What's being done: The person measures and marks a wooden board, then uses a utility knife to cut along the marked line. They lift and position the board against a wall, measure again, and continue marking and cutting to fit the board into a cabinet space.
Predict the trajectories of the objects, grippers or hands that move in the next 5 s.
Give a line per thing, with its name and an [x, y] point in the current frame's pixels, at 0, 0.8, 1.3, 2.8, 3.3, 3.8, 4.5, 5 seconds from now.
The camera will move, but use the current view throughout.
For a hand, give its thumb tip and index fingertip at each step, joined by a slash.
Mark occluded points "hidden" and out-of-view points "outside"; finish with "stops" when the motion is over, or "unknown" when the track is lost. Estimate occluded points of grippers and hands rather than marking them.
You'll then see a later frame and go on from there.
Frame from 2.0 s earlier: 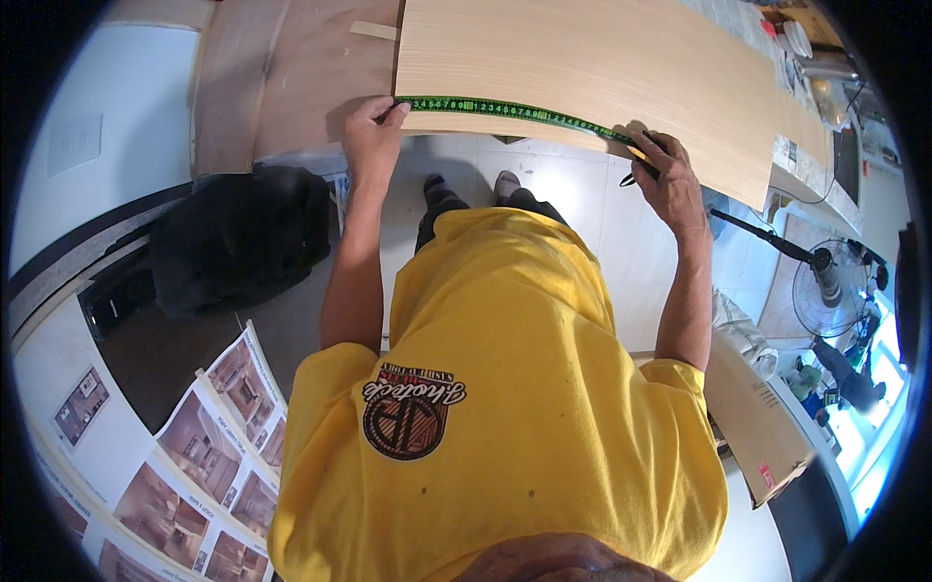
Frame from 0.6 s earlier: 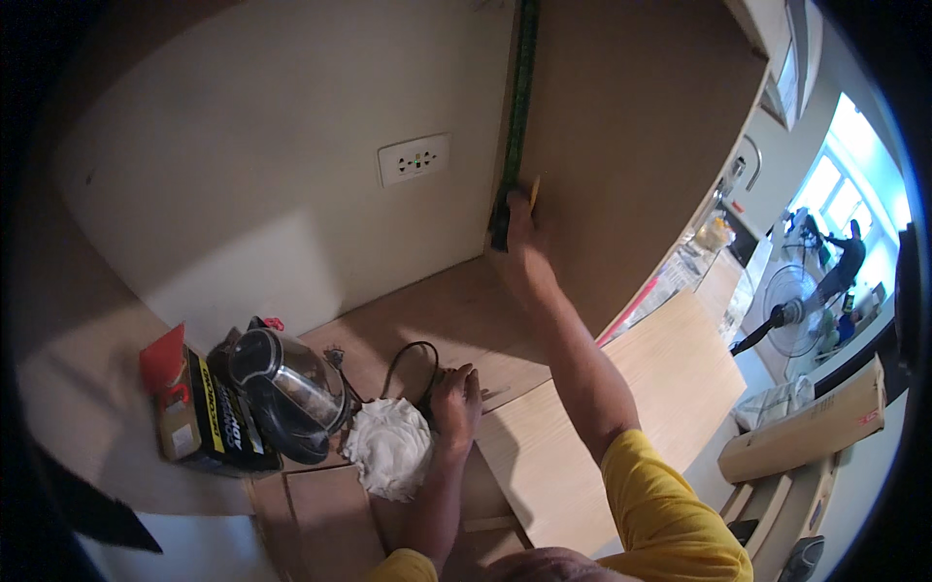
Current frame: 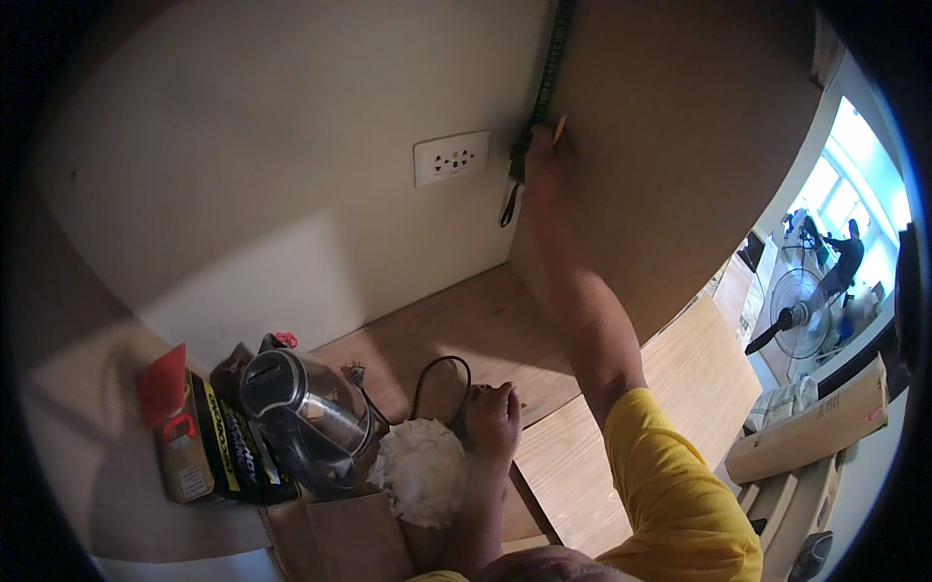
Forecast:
green tape measure with black case: [543, 99] [548, 97] [545, 100] [543, 102] [544, 102] [547, 101] [568, 96] [571, 95]
yellow pencil: [559, 129] [562, 123] [558, 122] [554, 122] [555, 123] [561, 122] [587, 119] [590, 118]
right hand: [536, 130]/[537, 135] [538, 119]/[535, 129] [537, 120]/[541, 128] [534, 122]/[543, 121] [537, 122]/[543, 121] [539, 123]/[542, 125] [560, 120]/[554, 127] [562, 116]/[557, 124]

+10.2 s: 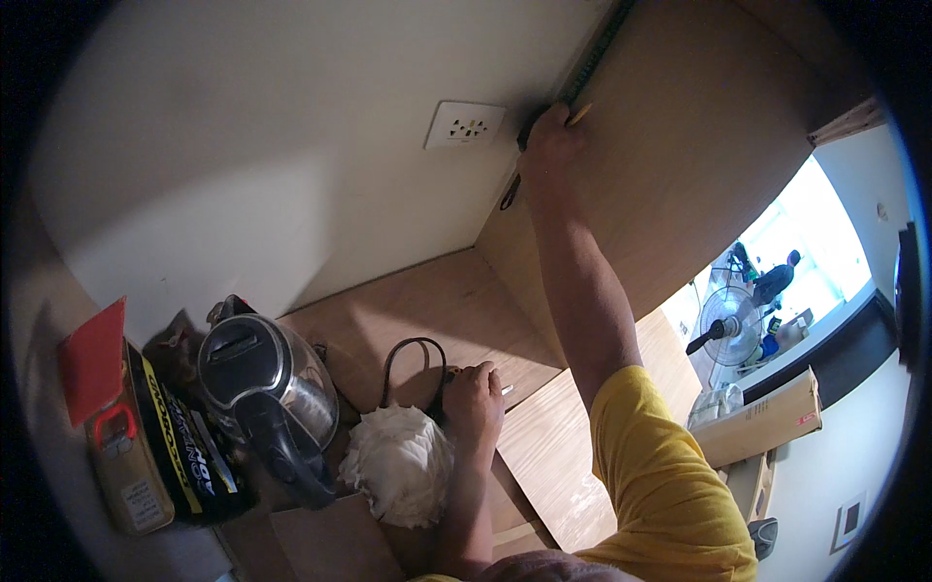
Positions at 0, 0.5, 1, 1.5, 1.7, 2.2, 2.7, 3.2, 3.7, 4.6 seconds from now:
green tape measure with black case: [574, 89] [574, 89] [574, 90] [573, 92] [572, 91] [574, 92] [573, 90] [574, 91] [553, 369] [607, 508]
yellow pencil: [580, 113] [581, 115] [580, 115] [580, 115] [580, 114] [581, 115] [581, 113] [583, 114] [640, 403] [656, 458]
left hand: [493, 370]/[490, 367] [494, 372]/[490, 367] [493, 371]/[490, 367] [495, 371]/[491, 366] [495, 371]/[492, 368] [494, 371]/[492, 368] [495, 370]/[492, 368] [494, 371]/[491, 367] [493, 376]/[485, 373] [549, 575]/[538, 571]
right hand: [548, 108]/[555, 120] [559, 109]/[552, 123] [562, 106]/[553, 118] [562, 106]/[549, 117] [558, 108]/[550, 118] [558, 106]/[551, 114] [562, 108]/[547, 115] [558, 110]/[552, 118] [622, 406]/[612, 386] [658, 463]/[648, 457]

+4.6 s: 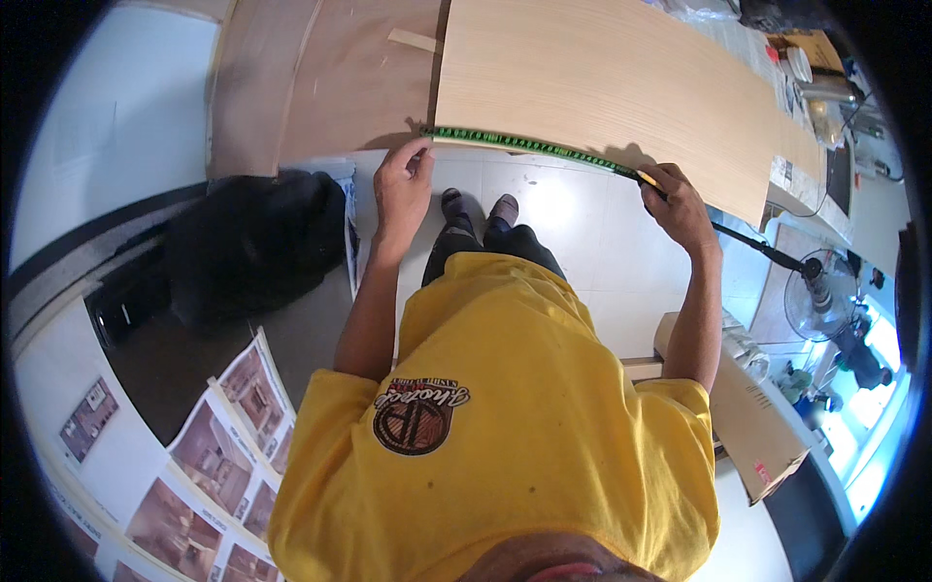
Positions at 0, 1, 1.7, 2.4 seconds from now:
green tape measure with black case: [546, 147] [554, 135] [597, 139] [640, 138]
yellow pencil: [650, 180] [642, 165] [701, 181] [738, 178]
left hand: [428, 153]/[424, 143] [413, 138]/[403, 128] [421, 125]/[408, 120] [481, 129]/[464, 124]
right hand: [647, 190]/[642, 169] [642, 175]/[637, 150] [701, 191]/[699, 164] [737, 187]/[733, 162]

